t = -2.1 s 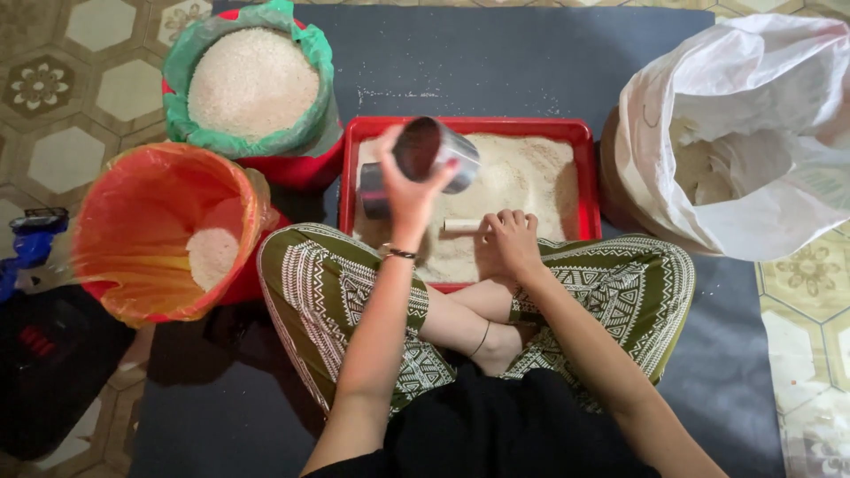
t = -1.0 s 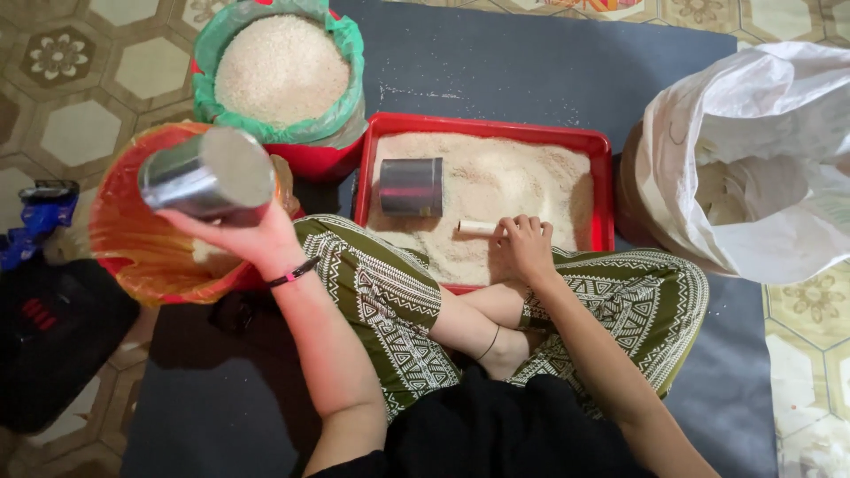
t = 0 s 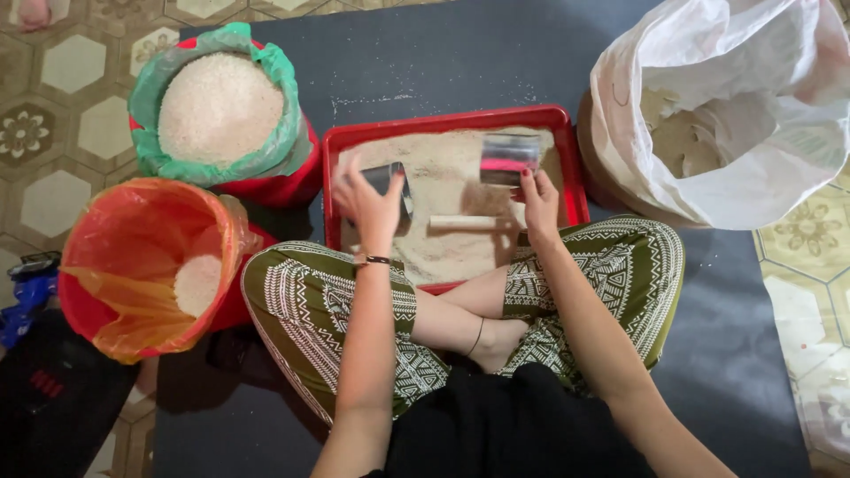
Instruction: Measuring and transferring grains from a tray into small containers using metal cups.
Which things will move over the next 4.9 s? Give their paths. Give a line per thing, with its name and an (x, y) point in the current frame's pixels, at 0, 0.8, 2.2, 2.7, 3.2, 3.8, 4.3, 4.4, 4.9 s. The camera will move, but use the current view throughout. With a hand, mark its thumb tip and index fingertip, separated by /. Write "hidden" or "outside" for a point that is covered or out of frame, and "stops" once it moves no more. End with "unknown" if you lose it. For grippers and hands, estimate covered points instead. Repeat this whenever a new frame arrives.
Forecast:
shiny metal cup: (510, 159) (484, 186) (457, 199) (457, 199) (457, 199) (457, 199) (457, 199) (457, 199) (456, 192)
dark gray metal cup: (384, 194) (408, 170) (405, 164) (430, 162) (437, 162) (374, 165) (379, 188) (376, 187) (370, 197)
white leveling tube: (471, 223) (471, 223) (471, 223) (471, 223) (471, 223) (482, 219) (454, 175) (451, 195) (487, 230)
left hand: (403, 172)/(358, 149) (440, 192)/(389, 144) (432, 181)/(363, 146) (448, 206)/(423, 150) (452, 204)/(431, 152) (408, 179)/(346, 148) (402, 185)/(372, 161) (404, 178)/(379, 156) (474, 216)/(441, 156)
right hand: (527, 168)/(518, 179) (504, 187)/(497, 192) (481, 212)/(487, 194) (481, 235)/(479, 223) (485, 237)/(479, 224) (496, 228)/(498, 210) (475, 179)/(472, 172) (474, 198)/(468, 190) (503, 231)/(495, 216)

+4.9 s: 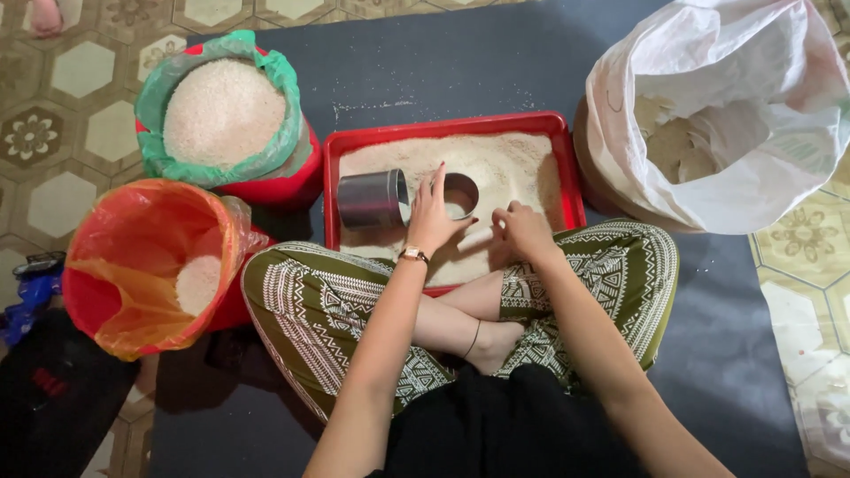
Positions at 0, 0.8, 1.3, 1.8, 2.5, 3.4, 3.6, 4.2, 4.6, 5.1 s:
shiny metal cup: (458, 197) (297, 213) (157, 256) (165, 243) (458, 201) (484, 176) (490, 182) (479, 176) (451, 194) (454, 196)
dark gray metal cup: (372, 199) (372, 199) (372, 199) (372, 199) (372, 199) (403, 166) (415, 170) (404, 173) (391, 162) (406, 159)
left hand: (477, 221)/(444, 162) (320, 202)/(244, 197) (111, 291)/(120, 263) (115, 266)/(156, 209) (428, 176)/(456, 192) (435, 188)/(383, 142) (445, 193)/(399, 143) (406, 171)/(350, 182) (399, 165)/(341, 172) (435, 183)/(372, 145)
right hand: (505, 236)/(497, 221) (438, 291)/(452, 286) (437, 295)/(449, 284) (436, 288)/(447, 280) (498, 190)/(491, 192) (497, 191)/(495, 190) (498, 193)/(496, 195) (491, 193)/(488, 195) (458, 229)/(458, 212) (458, 226)/(460, 216)

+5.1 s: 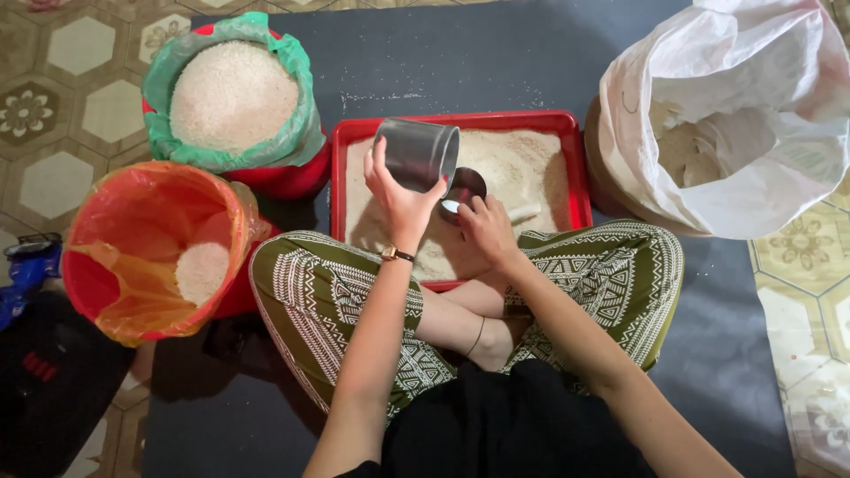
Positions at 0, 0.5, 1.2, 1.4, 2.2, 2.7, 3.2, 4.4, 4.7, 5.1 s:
shiny metal cup: (465, 194) (467, 197) (467, 197) (467, 197) (467, 197) (467, 197) (467, 197) (444, 173) (303, 169) (162, 226)
dark gray metal cup: (417, 154) (437, 156) (443, 148) (446, 148) (391, 151) (380, 192) (369, 195) (361, 206) stops
white leveling tube: (511, 216) (511, 216) (511, 216) (511, 216) (507, 221) (462, 163) (459, 221) (471, 237) (462, 237) (461, 237)
left hand: (443, 180)/(382, 139) (461, 190)/(426, 140) (463, 189)/(432, 145) (463, 189)/(436, 148) (421, 168)/(358, 139) (404, 185)/(369, 168) (428, 172)/(409, 154) (476, 195)/(417, 148) (377, 162)/(280, 154) (120, 243)/(152, 228)
right hand: (461, 224)/(464, 214) (504, 215)/(503, 203) (503, 225)/(496, 217) (501, 225)/(496, 217) (503, 228)/(503, 214) (465, 170)/(462, 156) (469, 227)/(463, 215) (484, 207)/(500, 180) (472, 250)/(472, 232) (473, 249)/(472, 232)

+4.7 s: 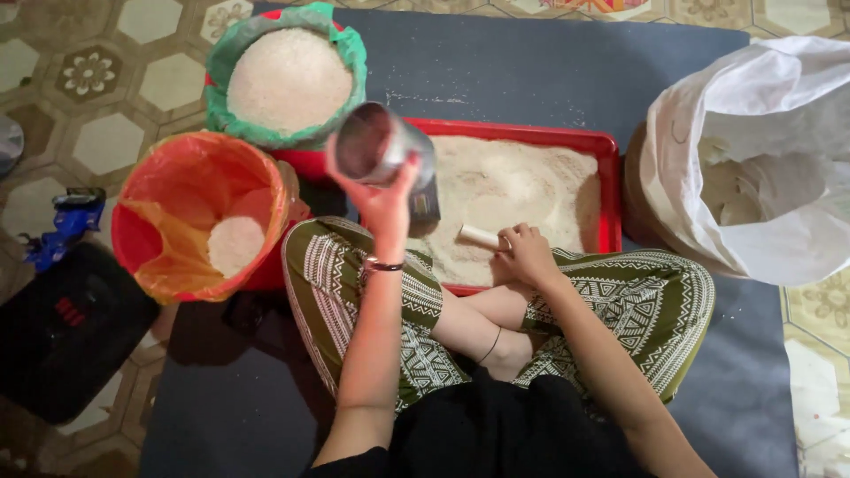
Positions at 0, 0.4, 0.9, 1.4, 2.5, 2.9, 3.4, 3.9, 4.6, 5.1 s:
shiny metal cup: (369, 145) (234, 183) (195, 205) (453, 156) (508, 182) (537, 194) (528, 185) (514, 190) (501, 190) (501, 190)
dark gray metal cup: (420, 179) (420, 179) (420, 179) (420, 179) (432, 170) (476, 158) (463, 151) (507, 149) (444, 145) (441, 172)
white leveling tube: (491, 240) (490, 240) (493, 239) (515, 234) stops
left hand: (424, 153)/(335, 135) (185, 198)/(210, 190) (153, 232)/(166, 195) (489, 161)/(435, 128) (461, 180)/(410, 138) (491, 190)/(458, 129) (464, 150)/(404, 136) (503, 197)/(489, 132) (466, 172)/(421, 122) (459, 190)/(426, 138)
right hand: (499, 255)/(501, 237) (500, 254)/(501, 236) (501, 252)/(504, 234) (505, 228)/(513, 201) (505, 192)/(510, 199) (541, 196)/(541, 200) (524, 204)/(527, 206) (503, 221)/(509, 200) (544, 409)/(501, 404) outside/(414, 435)

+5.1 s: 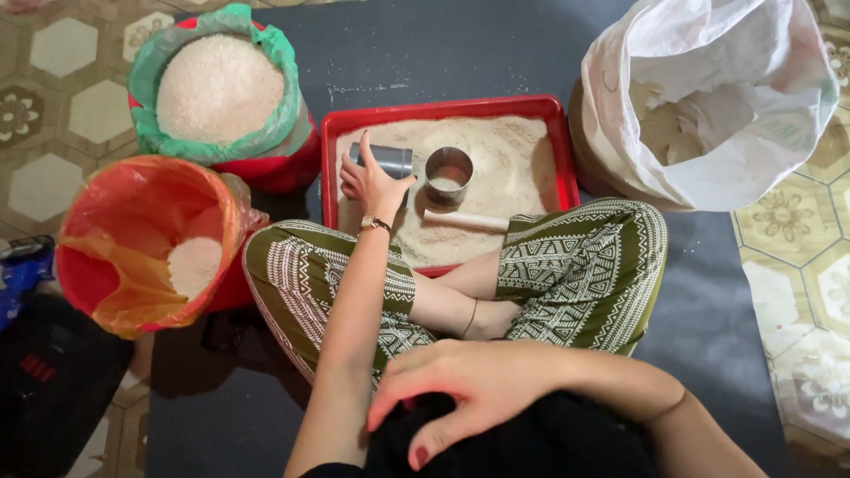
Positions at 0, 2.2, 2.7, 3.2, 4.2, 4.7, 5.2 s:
white leveling tube: (466, 220) (466, 220) (466, 220) (466, 220) (456, 179) (456, 198) (503, 200)
left hand: (411, 180)/(367, 132) (424, 174)/(377, 131) (424, 176)/(378, 132) (423, 171)/(374, 130) (398, 151)/(372, 143) (423, 153)/(401, 134) (461, 199)/(433, 143)

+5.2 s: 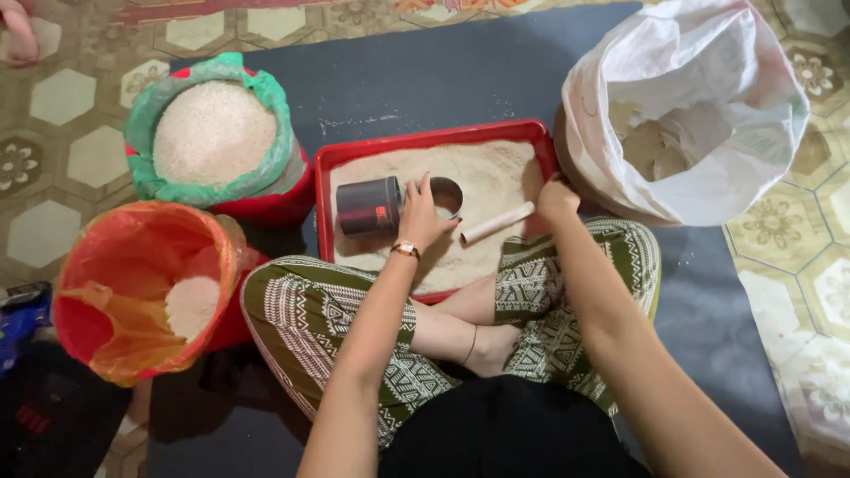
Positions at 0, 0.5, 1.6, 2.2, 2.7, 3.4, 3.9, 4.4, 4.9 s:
shiny metal cup: (444, 198) (308, 216) (124, 305) (324, 172) (468, 207) (484, 193) (467, 200) (440, 200) (448, 202)
dark gray metal cup: (368, 207) (368, 207) (368, 207) (368, 207) (368, 207) (373, 191) (404, 191) (374, 166) (405, 151)
white leveling tube: (497, 223) (497, 223) (492, 229) (480, 173) stops
left hand: (459, 223)/(428, 171) (333, 221)/(232, 205) (90, 324)/(113, 278) (261, 149)/(278, 133) (463, 184)/(425, 165) (409, 199)/(349, 159) (433, 195)/(371, 160) (391, 173)/(314, 171) (438, 191)/(382, 138)
right hand: (545, 197)/(558, 177) (559, 196)/(571, 177) (488, 227)/(487, 221) (469, 159)/(471, 147) (477, 203)/(484, 208) (494, 194)/(500, 205) (485, 197)/(479, 200) (454, 226)/(442, 216) (460, 188)/(464, 181)

